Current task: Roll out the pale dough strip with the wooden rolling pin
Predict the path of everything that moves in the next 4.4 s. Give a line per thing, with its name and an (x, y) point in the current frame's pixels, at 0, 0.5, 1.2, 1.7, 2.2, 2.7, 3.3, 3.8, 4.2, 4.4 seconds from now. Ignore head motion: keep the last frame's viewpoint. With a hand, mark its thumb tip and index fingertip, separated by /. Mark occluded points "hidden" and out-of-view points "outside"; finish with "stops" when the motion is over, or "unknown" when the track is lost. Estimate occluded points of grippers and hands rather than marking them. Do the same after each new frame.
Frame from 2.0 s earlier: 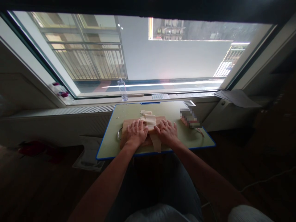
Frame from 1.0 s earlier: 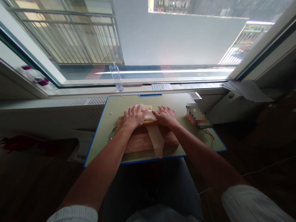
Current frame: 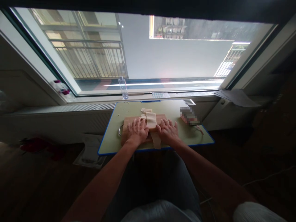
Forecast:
wooden rolling pin: (149, 131) (149, 126) (148, 123) (148, 126) (148, 130) (146, 128) (145, 123) (144, 124) (145, 126) (145, 128)
left hand: (147, 126)/(145, 119) (147, 120)/(146, 113) (150, 111)/(146, 108) (149, 119)/(146, 112) (145, 132)/(146, 127) (147, 122)/(144, 118) (147, 114)/(148, 108) (149, 113)/(147, 108) (148, 118)/(147, 112) (148, 121)/(147, 115)
right hand: (157, 125)/(160, 120) (155, 119)/(158, 113) (154, 110)/(158, 109) (156, 116)/(160, 111) (157, 123)/(158, 118) (155, 119)/(156, 114) (154, 113)/(156, 109) (153, 112)/(156, 109) (154, 117)/(157, 112) (155, 120)/(157, 114)

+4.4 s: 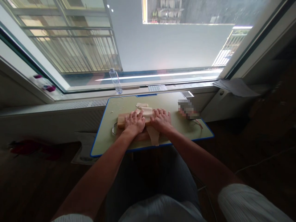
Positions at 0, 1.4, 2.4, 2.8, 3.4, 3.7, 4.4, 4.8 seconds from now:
left hand: (144, 117)/(142, 111) (144, 110)/(142, 104) (144, 120)/(143, 113) (144, 111)/(142, 105) (143, 105)/(140, 100) (143, 107)/(141, 102) (145, 118)/(142, 111) (144, 115)/(142, 109)
right hand: (152, 116)/(154, 109) (152, 109)/(154, 104) (154, 119)/(156, 112) (152, 111)/(155, 106) (149, 105)/(154, 102) (150, 106)/(154, 103) (154, 117)/(156, 111) (153, 115)/(155, 109)

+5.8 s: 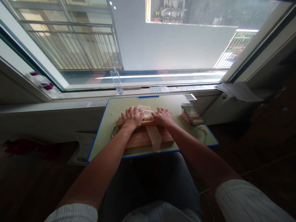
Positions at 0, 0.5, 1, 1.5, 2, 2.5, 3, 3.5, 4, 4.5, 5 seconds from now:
wooden rolling pin: (142, 123) (144, 128) (144, 125) (144, 121) (144, 123) (144, 128) (144, 127) (144, 122) (144, 121) (144, 123) (145, 130)
left hand: (142, 111)/(138, 108) (139, 122)/(134, 117) (138, 117)/(132, 112) (137, 107)/(132, 105) (138, 113)/(134, 111) (138, 123)/(133, 117) (138, 120)/(133, 116) (139, 111)/(133, 108) (138, 109)/(133, 106) (139, 114)/(134, 111) (137, 126)/(134, 120)
right hand: (153, 112)/(157, 108) (156, 121)/(159, 114) (154, 116)/(158, 110) (151, 106)/(157, 105) (152, 112)/(157, 108) (155, 122)/(160, 115) (154, 119)/(158, 113) (150, 110)/(157, 106) (150, 106)/(157, 105) (152, 113)/(158, 108) (156, 124)/(160, 117)

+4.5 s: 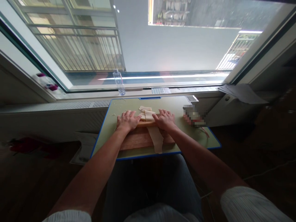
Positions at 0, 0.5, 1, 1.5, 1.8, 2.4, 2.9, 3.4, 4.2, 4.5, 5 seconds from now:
wooden rolling pin: (145, 125) (146, 131) (145, 124) (145, 122) (145, 124) (145, 136) (146, 128) (162, 116) (163, 121) (160, 119) (162, 120)
left hand: (141, 115)/(135, 112) (139, 127)/(135, 121) (140, 117)/(135, 112) (140, 111)/(135, 109) (140, 116)/(136, 112) (139, 142)/(135, 129) (142, 137)/(140, 125) (162, 148)/(164, 140) (151, 143)/(154, 138) (152, 145)/(156, 135) (154, 146)/(158, 144)
right hand: (154, 114)/(159, 110) (157, 126)/(161, 118) (153, 114)/(158, 110) (150, 109)/(157, 107) (153, 115)/(158, 109) (160, 138)/(164, 127) (158, 132)/(160, 130) (170, 128)/(169, 129) (170, 135)/(170, 135) (166, 132)/(166, 131) (169, 133)/(168, 133)

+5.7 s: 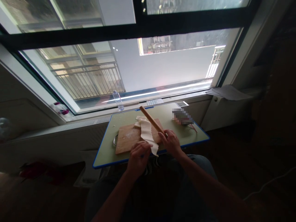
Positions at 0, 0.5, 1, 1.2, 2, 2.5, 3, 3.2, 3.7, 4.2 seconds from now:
wooden rolling pin: (153, 121) (153, 122) (151, 116) (152, 115) (153, 115) (151, 116) (151, 116) (151, 116) (152, 116) (153, 123)
left hand: (149, 148)/(153, 146) (146, 156)/(151, 151) unknown
right hand: (160, 132)/(161, 134) (160, 132)/(161, 134) (158, 126)/(159, 129) (159, 127)/(159, 128) (159, 126)/(160, 129) (159, 127)/(160, 129) (158, 127)/(159, 130) (158, 127)/(159, 130) (159, 127)/(160, 131) (162, 133)/(165, 137)

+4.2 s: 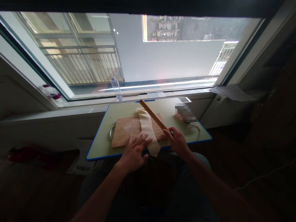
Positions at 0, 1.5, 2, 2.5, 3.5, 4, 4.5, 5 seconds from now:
wooden rolling pin: (155, 117) (156, 120) (154, 122) (149, 131) (145, 127) (145, 132) (144, 124) (144, 128)
long pale dough strip: (148, 131) (145, 132) (147, 126) stops
left hand: (149, 153)/(154, 138) (139, 134)/(145, 131) (139, 128)/(144, 125) (140, 136)/(142, 135) (140, 115)/(138, 110) (138, 123)/(135, 117) (139, 111)/(137, 109) (139, 118)/(136, 114)
right hand: (164, 129)/(166, 134) (166, 133)/(167, 137) (165, 133)/(167, 136) (161, 137)/(163, 135) (151, 117)/(154, 112) (153, 124)/(157, 117) (152, 113)/(156, 108) (152, 120)/(156, 114)

